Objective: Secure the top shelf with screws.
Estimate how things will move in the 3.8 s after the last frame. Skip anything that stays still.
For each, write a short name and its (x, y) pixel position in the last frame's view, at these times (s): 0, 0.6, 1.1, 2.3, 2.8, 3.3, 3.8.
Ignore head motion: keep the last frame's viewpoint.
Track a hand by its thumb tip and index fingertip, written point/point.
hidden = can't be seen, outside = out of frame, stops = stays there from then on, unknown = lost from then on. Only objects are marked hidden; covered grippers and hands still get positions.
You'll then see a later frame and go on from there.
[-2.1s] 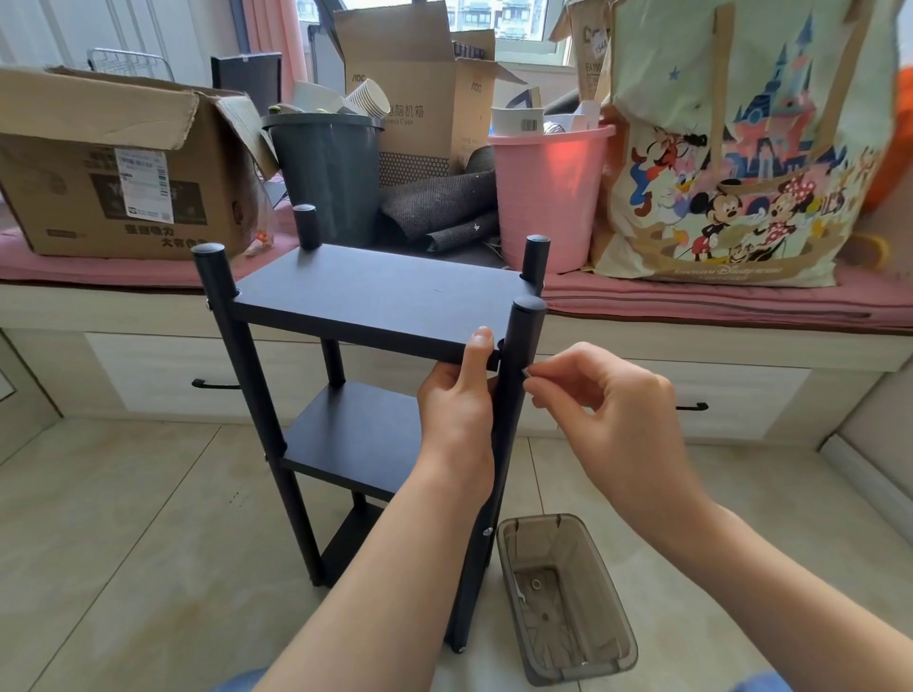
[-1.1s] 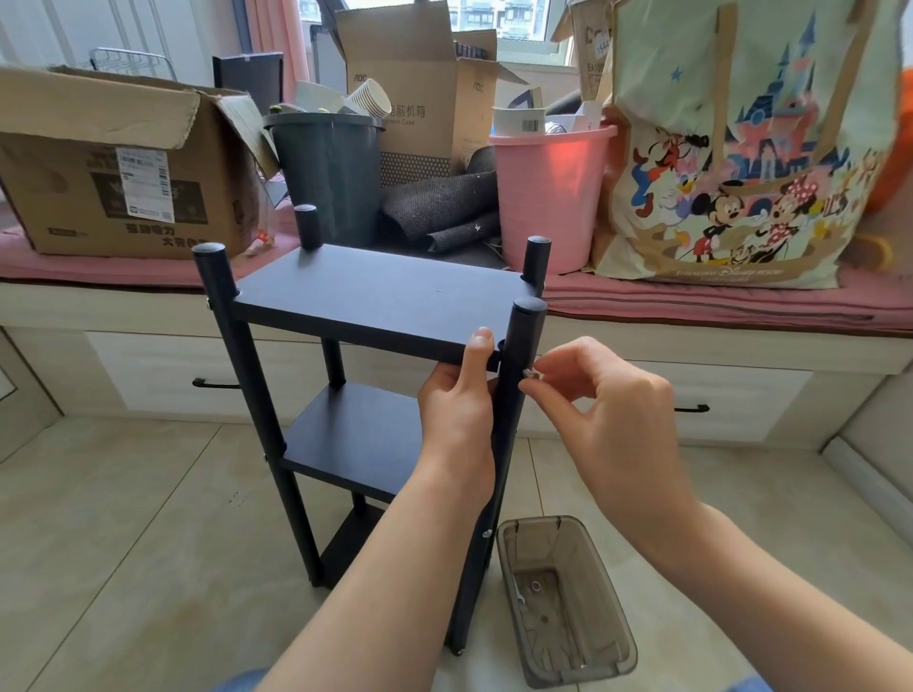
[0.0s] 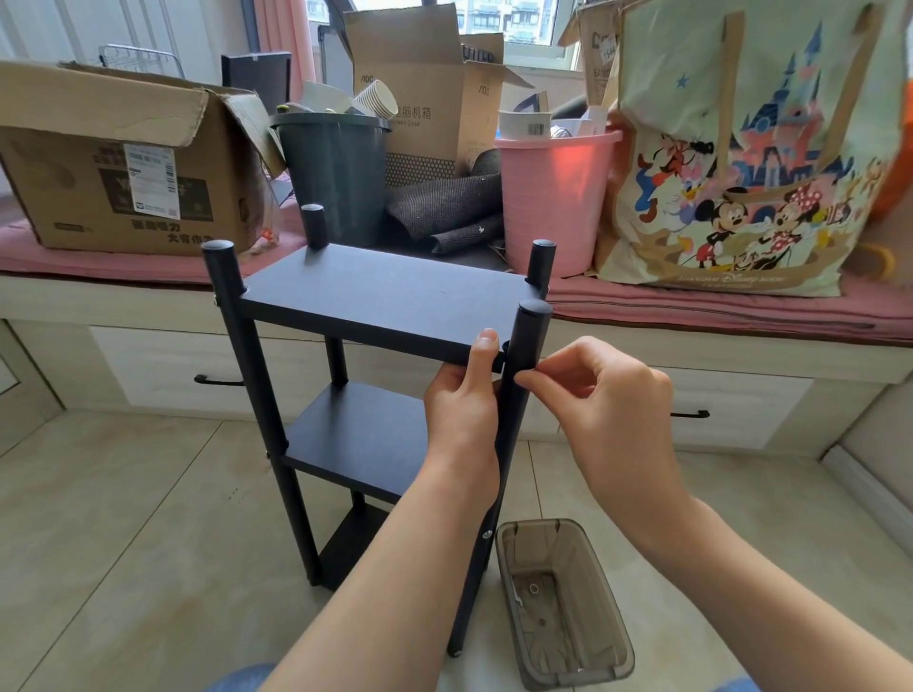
black three-tier shelf rack: (382, 428) (382, 430) (385, 428) (369, 434) (431, 473) (429, 457) (418, 459)
silver screw: hidden hidden (529, 374) (481, 390) (476, 394) stops
left hand: (492, 331)/(514, 351) (492, 333)/(514, 354) (494, 332)/(516, 356) (452, 337)/(484, 355) (437, 357)/(445, 361) (503, 407)/(476, 307) (500, 408)/(498, 324)
right hand: (516, 372)/(533, 375) (515, 376)/(531, 375) (523, 378)/(529, 374) (477, 384)/(506, 378) (488, 371)/(488, 386) (496, 315)/(469, 348) (480, 307)/(443, 330)

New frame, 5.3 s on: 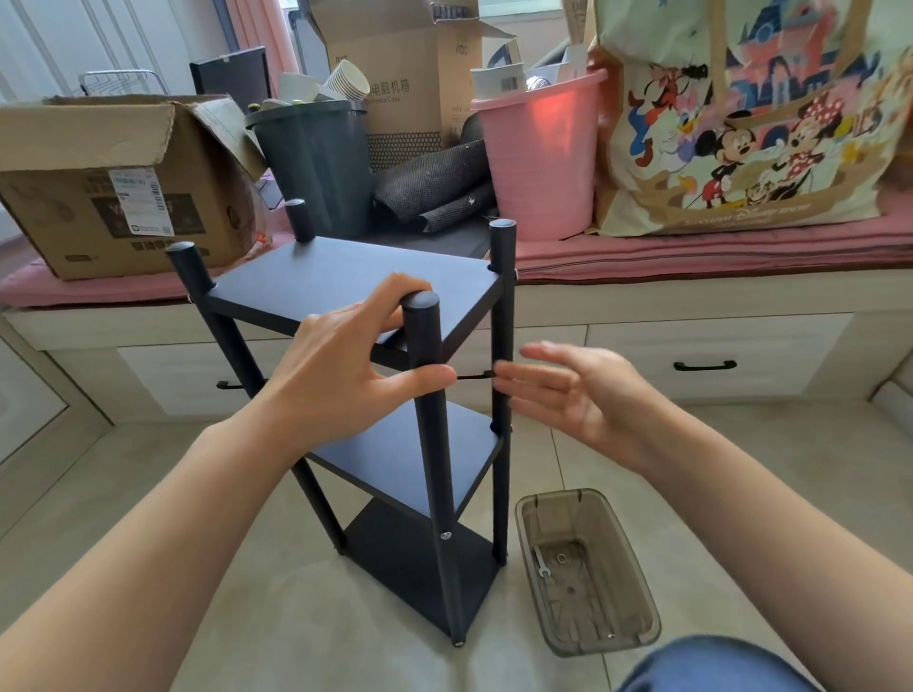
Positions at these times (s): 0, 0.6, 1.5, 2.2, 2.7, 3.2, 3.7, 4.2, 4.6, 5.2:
black three-tier shelf rack: (399, 454) (434, 421) (439, 412) (459, 400) (440, 404) (392, 462) (312, 474) (303, 482) (252, 461) (229, 459)
small metal nut: (611, 635) (611, 635) hidden hidden hidden (477, 445) hidden hidden hidden hidden
left hand: (459, 375)/(427, 306) (474, 360)/(439, 294) (477, 348)/(440, 290) (483, 353)/(437, 298) (470, 373)/(428, 313) (381, 437)/(364, 351) (310, 467)/(291, 381) (281, 475)/(259, 387) (121, 542)/(85, 461) (23, 573)/outside
right hand: (535, 346)/(517, 353) (580, 578)/(574, 575) (583, 611)/(572, 593) (567, 587)/(560, 583) (572, 582)/(573, 574) (482, 439)/(477, 441) (307, 408)/(298, 389) (291, 417)/(285, 415) (168, 466)/(150, 450) (65, 485)/(42, 477)

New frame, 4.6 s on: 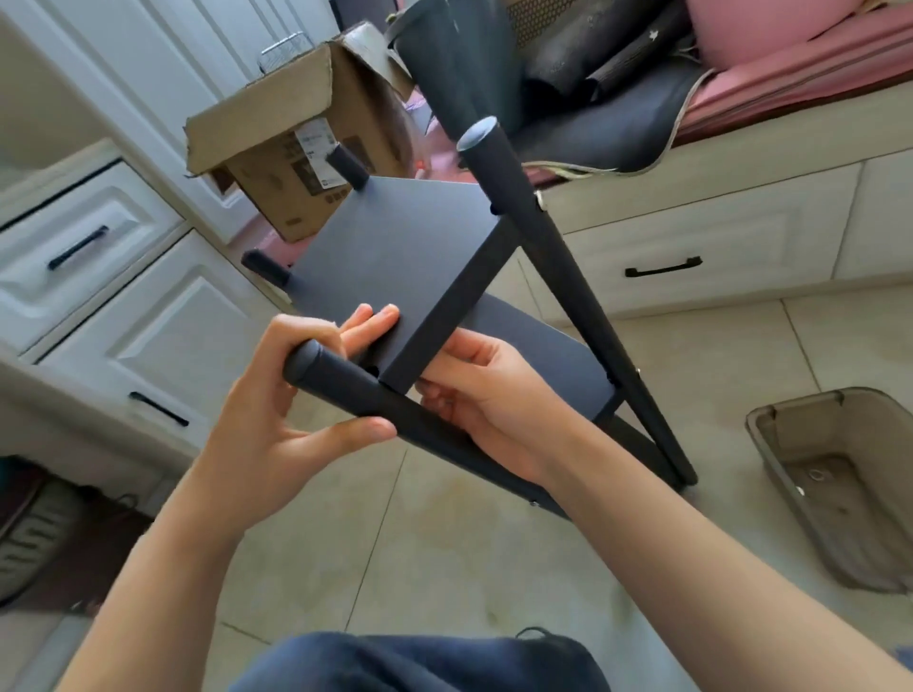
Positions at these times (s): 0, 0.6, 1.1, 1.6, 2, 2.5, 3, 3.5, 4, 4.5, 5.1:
black three-tier shelf rack: (492, 342) (455, 355) (426, 356) (420, 356) (418, 357) (417, 352) (427, 347) (429, 343) (441, 337) (449, 305) (472, 390)
left hand: (398, 417)/(353, 349) (329, 447)/(281, 389) (312, 463)/(268, 405) (307, 464)/(264, 410) (306, 464)/(258, 418) (307, 462)/(262, 409) (310, 463)/(266, 408) (305, 451)/(263, 399) (325, 395)/(326, 384) (342, 370)/(360, 356) (382, 339)/(417, 328)
right hand: (407, 363)/(390, 350) (335, 384)/(319, 379) (303, 411)/(297, 400) (296, 413)/(298, 409) (294, 410)/(287, 408) (299, 404)/(285, 408) (296, 407)/(293, 408) (296, 397)/(283, 397) (353, 345)/(350, 378) (408, 335)/(382, 344) (409, 276)/(447, 303)

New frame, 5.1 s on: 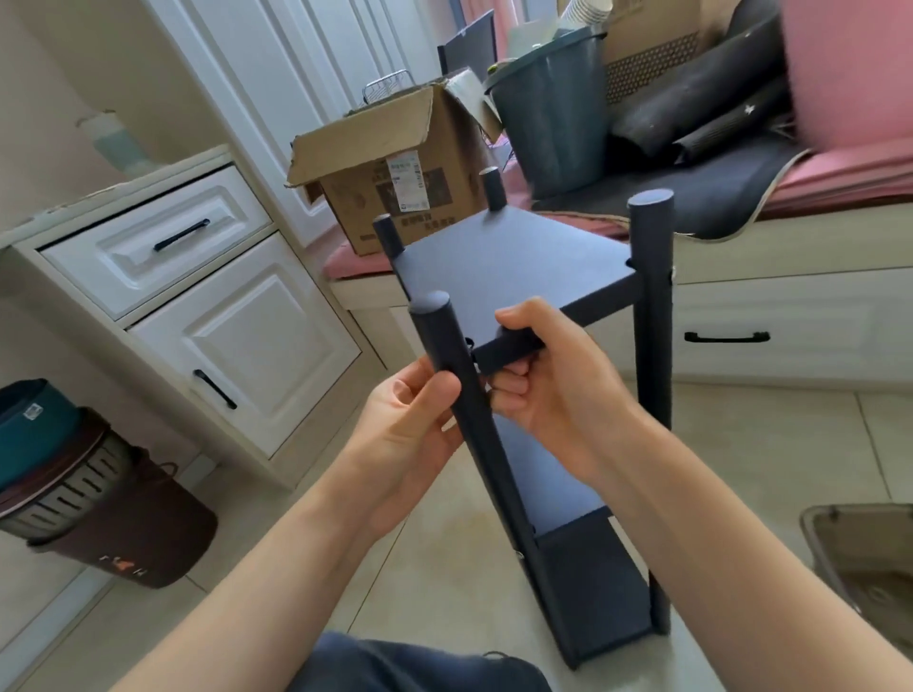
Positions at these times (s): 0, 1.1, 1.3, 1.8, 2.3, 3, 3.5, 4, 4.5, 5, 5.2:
black three-tier shelf rack: (535, 435) (561, 442) (561, 441) (567, 451) (566, 455) (558, 458) (472, 463) (343, 478) (329, 451) (445, 427) (449, 435)
left hand: (467, 375)/(486, 363) (516, 375)/(524, 357) (522, 376)/(516, 349) (518, 377)/(505, 349) (522, 377)/(507, 349) (514, 404)/(455, 348) (375, 386)/(320, 325) (190, 443)/(154, 311) (210, 484)/(181, 450) (377, 548)/(343, 537) (385, 555)/(362, 546)
right hand: (492, 316)/(525, 347) (529, 320)/(544, 341) (531, 320)/(542, 344) (533, 317)/(543, 340) (535, 312)/(542, 343) (546, 317)/(560, 365) (410, 286)/(443, 301) (248, 337)/(275, 353) (225, 394)/(256, 404) (335, 486)/(358, 493) (350, 506)/(378, 507)

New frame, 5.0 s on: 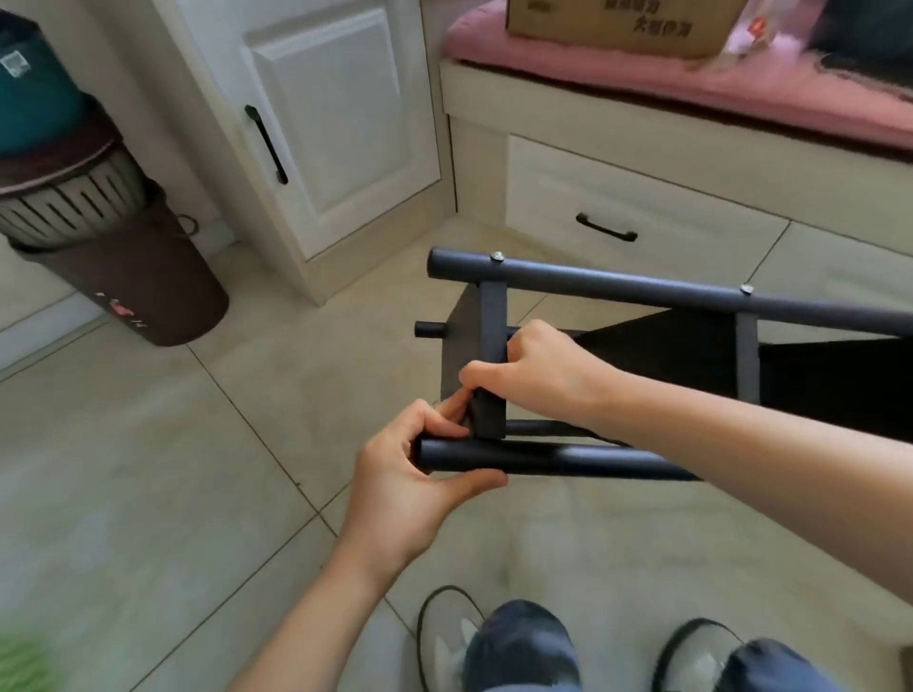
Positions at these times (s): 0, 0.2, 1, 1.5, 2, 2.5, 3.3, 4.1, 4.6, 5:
black three-tier shelf rack: (685, 364) (652, 368) (595, 409) (604, 406) (596, 396) (589, 389) (583, 375) (584, 382) (580, 379) (569, 375)
left hand: (514, 487)/(462, 448) (504, 487)/(466, 457) (460, 517)/(473, 392) (451, 515)/(482, 406) (456, 503)/(464, 404) (461, 504)/(470, 367) (457, 482)/(446, 329) (457, 484)/(478, 343) (455, 499)/(483, 365) (455, 508)/(483, 368)
right hand: (455, 366)/(480, 386) (453, 392)/(490, 410) (426, 441)/(457, 460) (473, 448)/(457, 473) (463, 501)/(487, 496) (466, 493)/(495, 487) (467, 480)/(490, 476) (450, 465)/(498, 469) (483, 444)/(466, 456) (446, 459)/(452, 462)

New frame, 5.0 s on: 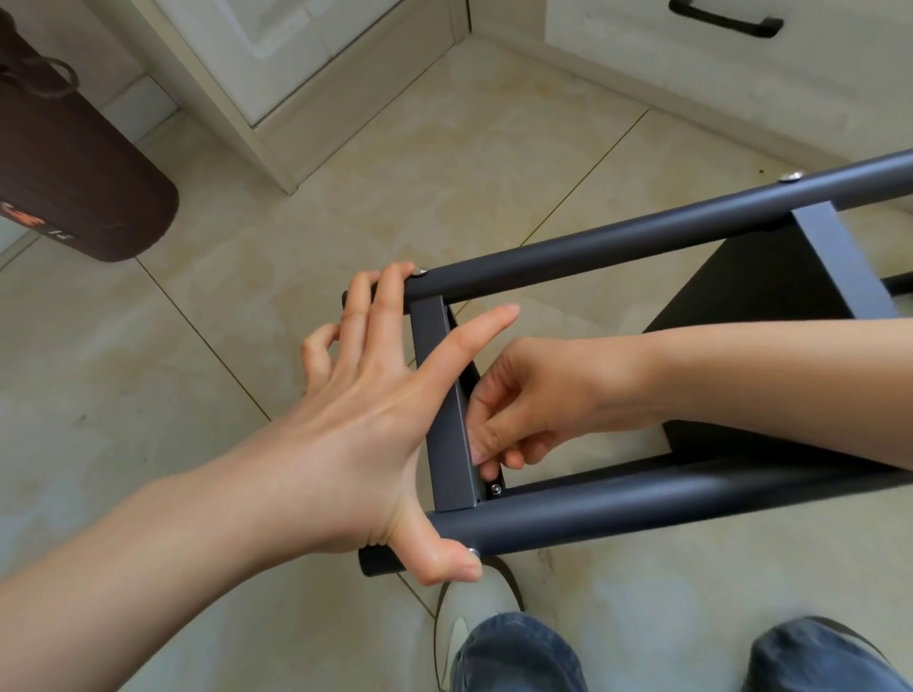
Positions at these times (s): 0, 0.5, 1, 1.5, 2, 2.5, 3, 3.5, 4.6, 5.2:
black three-tier shelf rack: (728, 321) (732, 348) (731, 360) (731, 355) (733, 353) (739, 357) (742, 359) (746, 361) (757, 354) (755, 356)
silver screw: (474, 552) (481, 585) (484, 594) stops
left hand: (471, 599)/(520, 299) (476, 618)/(520, 333) (480, 628)/(527, 341) (478, 633)/(526, 343) (481, 636)/(524, 343) (477, 636)/(526, 341) (482, 632)/(523, 349) stops
right hand: (457, 460)/(466, 467) (471, 485)/(464, 488) (469, 495)/(473, 508) (473, 520)/(476, 524) (482, 521)/(485, 534) (483, 525)/(493, 538) (472, 513)/(489, 527) (471, 515)/(479, 533) (474, 514)/(485, 534) (480, 521)/(488, 536)

